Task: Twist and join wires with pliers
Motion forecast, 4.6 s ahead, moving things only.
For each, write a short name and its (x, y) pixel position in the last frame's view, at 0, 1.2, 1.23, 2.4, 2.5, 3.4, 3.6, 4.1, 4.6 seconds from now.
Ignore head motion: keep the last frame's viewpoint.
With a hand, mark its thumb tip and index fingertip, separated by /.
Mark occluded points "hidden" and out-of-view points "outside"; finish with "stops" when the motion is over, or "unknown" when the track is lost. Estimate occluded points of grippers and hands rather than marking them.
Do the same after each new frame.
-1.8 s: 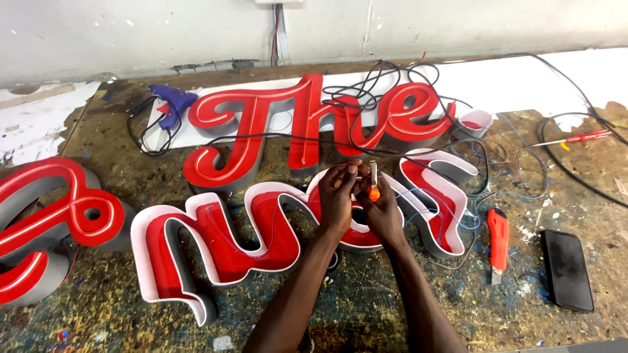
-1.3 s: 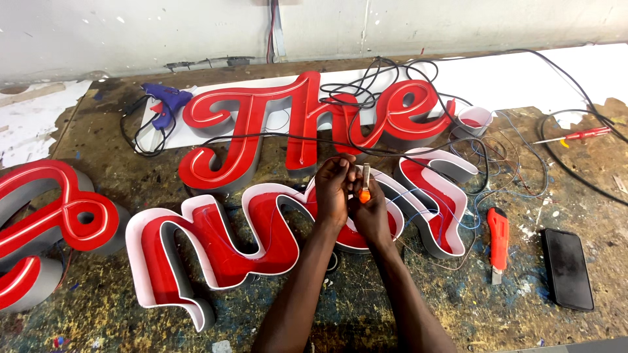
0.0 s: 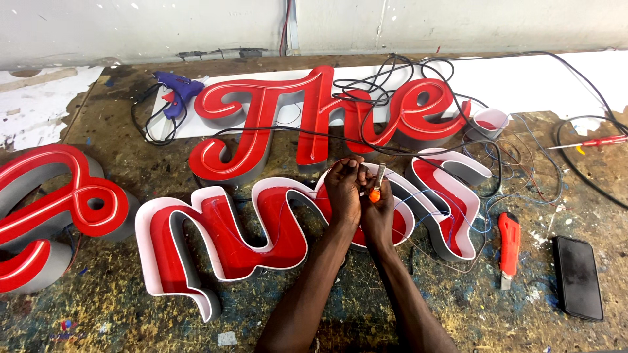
orange-handled pliers: (376, 192) (372, 188) (372, 187) (374, 188) (373, 189) (371, 213) (359, 240) (339, 287) (339, 287)
thin electrical wires: (367, 172) (362, 169) (362, 169) (362, 174) (362, 174) (350, 167) (351, 168) (370, 182) (378, 187)
left hand: (356, 160)/(362, 160) (353, 156)/(362, 156) (354, 157)/(363, 157) (347, 158)/(355, 161) (344, 159)/(353, 161) (334, 154)/(340, 150) (335, 155)/(342, 151) (355, 167)/(363, 167) (365, 187)/(367, 175)
right hand: (354, 201)/(356, 189) (360, 208)/(363, 183) (360, 207)/(363, 183) (357, 196)/(360, 186) (356, 201)/(361, 189) (352, 223)/(365, 212) (354, 256)/(356, 228) (377, 192)/(377, 174) (390, 192)/(386, 188)

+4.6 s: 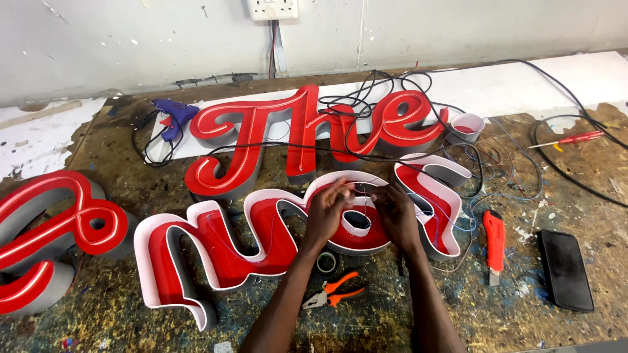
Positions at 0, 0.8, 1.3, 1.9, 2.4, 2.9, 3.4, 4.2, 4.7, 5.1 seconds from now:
thin electrical wires: (361, 192) (365, 200) (359, 202) (357, 194) (355, 186) (344, 182) (348, 184) (351, 185) stops
left hand: (348, 193)/(350, 181) (353, 197)/(365, 198) (355, 207)/(356, 202) (350, 199)/(357, 197) (348, 189)/(357, 182) (339, 192)/(345, 178) (345, 192)/(350, 182) (347, 194)/(352, 185) stops
right hand: (373, 196)/(369, 193) (371, 205)/(367, 200) (366, 201)/(364, 200) (364, 196)/(359, 192) (362, 189)/(358, 184) (354, 184)/(349, 182) (355, 187)/(350, 185) (356, 187)/(352, 185) (357, 188)/(352, 185) (357, 186)/(356, 189)

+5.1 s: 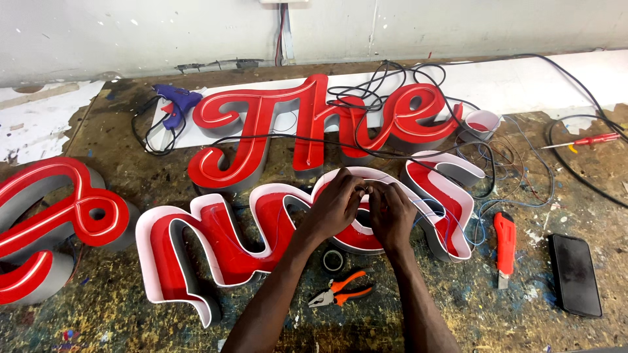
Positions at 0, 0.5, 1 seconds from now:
left hand: (362, 192)/(367, 189) (361, 197)/(371, 192) (357, 207)/(371, 200)

